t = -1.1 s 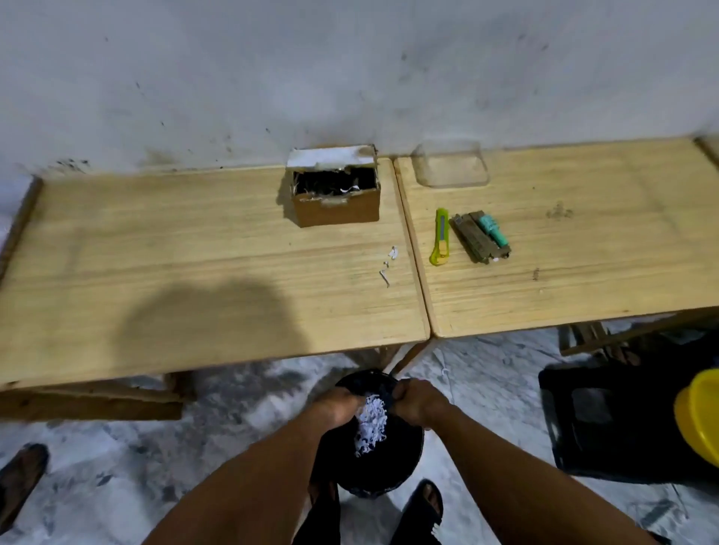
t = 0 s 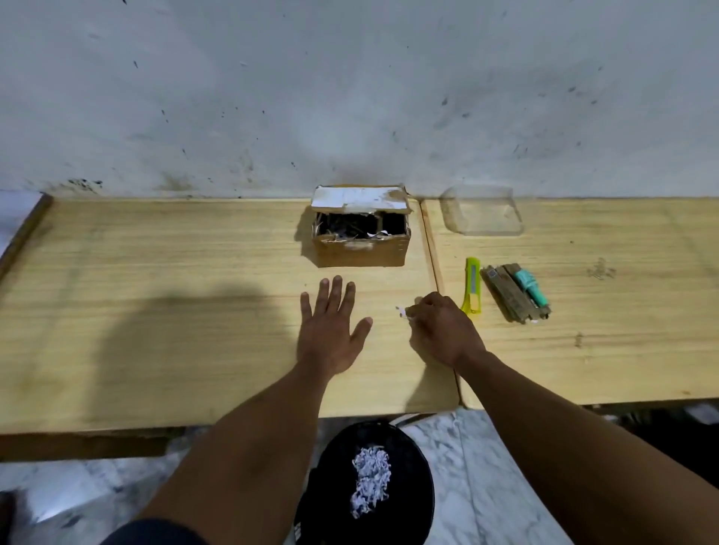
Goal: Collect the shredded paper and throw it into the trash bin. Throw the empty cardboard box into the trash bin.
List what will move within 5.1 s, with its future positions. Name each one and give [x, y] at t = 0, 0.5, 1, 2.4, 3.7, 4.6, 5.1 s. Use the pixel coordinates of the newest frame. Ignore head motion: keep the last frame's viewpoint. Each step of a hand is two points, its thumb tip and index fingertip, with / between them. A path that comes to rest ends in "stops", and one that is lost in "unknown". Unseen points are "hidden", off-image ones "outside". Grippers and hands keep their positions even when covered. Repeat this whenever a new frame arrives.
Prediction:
small white paper scraps: [402, 312] [381, 399] hidden hidden hidden hidden hidden
brown cardboard box with white flap: [361, 229] [361, 229] [361, 229] [362, 228] [420, 379] [387, 500] [377, 512]
left hand: [367, 316]/[349, 282] [364, 326]/[348, 293] [363, 357]/[349, 321] [319, 171]/[318, 200] [390, 354]/[362, 339] [367, 482]/[345, 470] [396, 487]/[374, 477]
right hand: [415, 323]/[408, 315] [395, 409]/[390, 405] [407, 509]/[400, 497] [397, 179]/[414, 189] [454, 384]/[496, 355] [414, 491]/[437, 472] [420, 479]/[413, 472]

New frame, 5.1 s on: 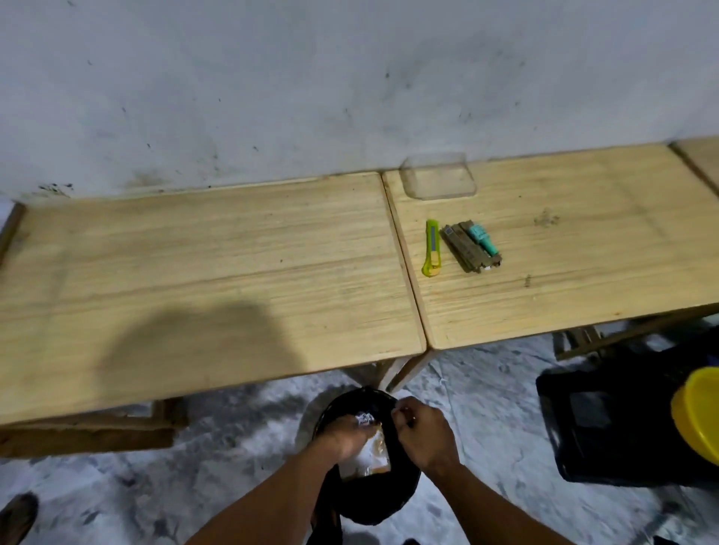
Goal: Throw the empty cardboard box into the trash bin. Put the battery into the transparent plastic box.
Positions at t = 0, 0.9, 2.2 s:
bunch of brown and teal batteries: [472, 246] [458, 246] [439, 181]
left hand: [380, 425]/[362, 422] [378, 231]/[357, 210] [411, 172]/[408, 166]
right hand: [399, 413]/[393, 409] [447, 245]/[469, 217] [455, 173]/[430, 145]

